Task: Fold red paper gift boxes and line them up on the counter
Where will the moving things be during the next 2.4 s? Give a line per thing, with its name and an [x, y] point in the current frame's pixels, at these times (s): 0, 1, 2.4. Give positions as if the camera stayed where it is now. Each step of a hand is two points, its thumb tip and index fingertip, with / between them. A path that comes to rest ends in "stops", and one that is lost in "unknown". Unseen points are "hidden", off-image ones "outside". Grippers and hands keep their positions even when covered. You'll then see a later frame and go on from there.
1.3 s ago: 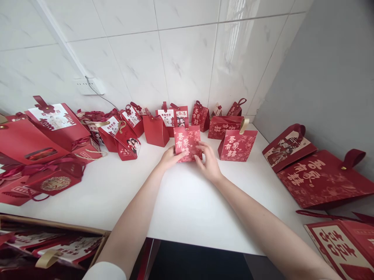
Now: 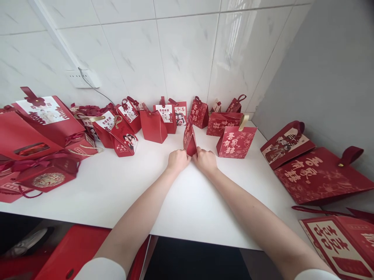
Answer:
red floral gift box with red handle: [190, 138] [185, 146] [193, 136]
right hand: [197, 154]/[197, 154] [210, 143]/[210, 138] [198, 147]/[198, 147]

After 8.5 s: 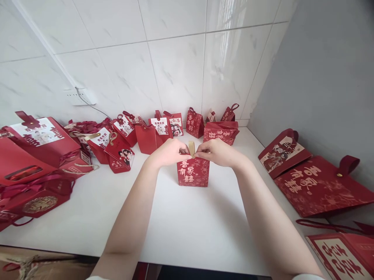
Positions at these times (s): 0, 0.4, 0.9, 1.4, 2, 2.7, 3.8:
left hand: [192, 158]/[187, 161] [194, 154]/[191, 158] [192, 150]/[190, 156] [192, 150]/[188, 157] [192, 153]/[191, 156] [193, 154]/[191, 157] [194, 158]/[193, 160]
right hand: [198, 155]/[201, 161] [200, 156]/[199, 158] [200, 149]/[197, 152] [201, 151]/[198, 152] [202, 150]/[201, 152] [202, 151]/[201, 153] [200, 157]/[201, 160]

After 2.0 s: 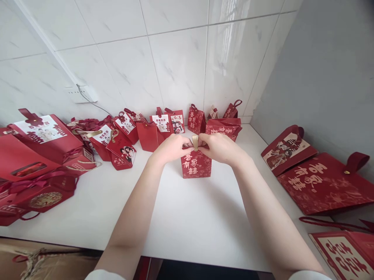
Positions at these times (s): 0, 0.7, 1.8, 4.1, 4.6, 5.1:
right hand: [203, 147]/[202, 149] [204, 148]/[202, 149] [201, 154]/[202, 156] [235, 141]/[230, 142] [233, 145]/[227, 144] [202, 150]/[200, 147]

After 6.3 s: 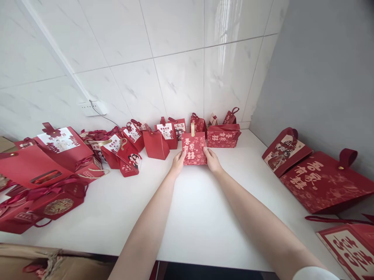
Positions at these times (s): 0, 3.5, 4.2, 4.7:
left hand: [186, 150]/[188, 150] [195, 159]/[188, 145] [192, 158]/[183, 145] [192, 158]/[181, 145]
right hand: [205, 147]/[202, 153] [206, 148]/[202, 146] [201, 156]/[201, 145] [200, 158]/[203, 145]

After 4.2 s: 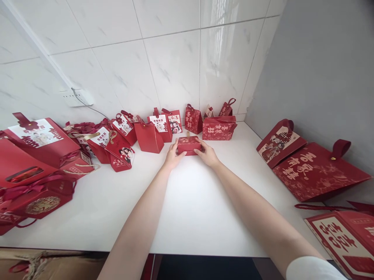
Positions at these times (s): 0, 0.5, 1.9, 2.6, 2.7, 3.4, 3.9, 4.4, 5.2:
left hand: [186, 152]/[177, 138] [187, 152]/[175, 139] [189, 154]/[183, 151] [179, 146]/[180, 148] [180, 147]/[179, 149] [177, 143]/[181, 143] [176, 143]/[181, 145] [177, 145]/[178, 142] [179, 145]/[183, 142]
right hand: [195, 150]/[196, 138] [194, 152]/[198, 138] [196, 147]/[198, 151] [190, 152]/[194, 159] [189, 153]/[193, 160] [198, 144]/[198, 150] [197, 143]/[193, 149] [203, 140]/[202, 137] [200, 142]/[196, 140]

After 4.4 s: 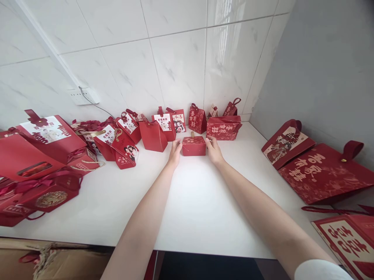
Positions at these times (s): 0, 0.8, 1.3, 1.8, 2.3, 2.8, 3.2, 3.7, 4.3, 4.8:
red floral gift box with gold handle: [193, 145] [194, 146] [191, 131] [188, 137] [186, 142] [190, 142] [188, 141] [189, 140] [192, 149] [192, 141]
right hand: [207, 139]/[206, 137] [204, 141]/[200, 139] [201, 145]/[200, 135] [196, 151]/[198, 139] [196, 151]/[197, 154] [201, 144]/[204, 137] [199, 145]/[202, 151] [198, 145]/[202, 152] [205, 140]/[203, 149] [203, 141]/[205, 147]

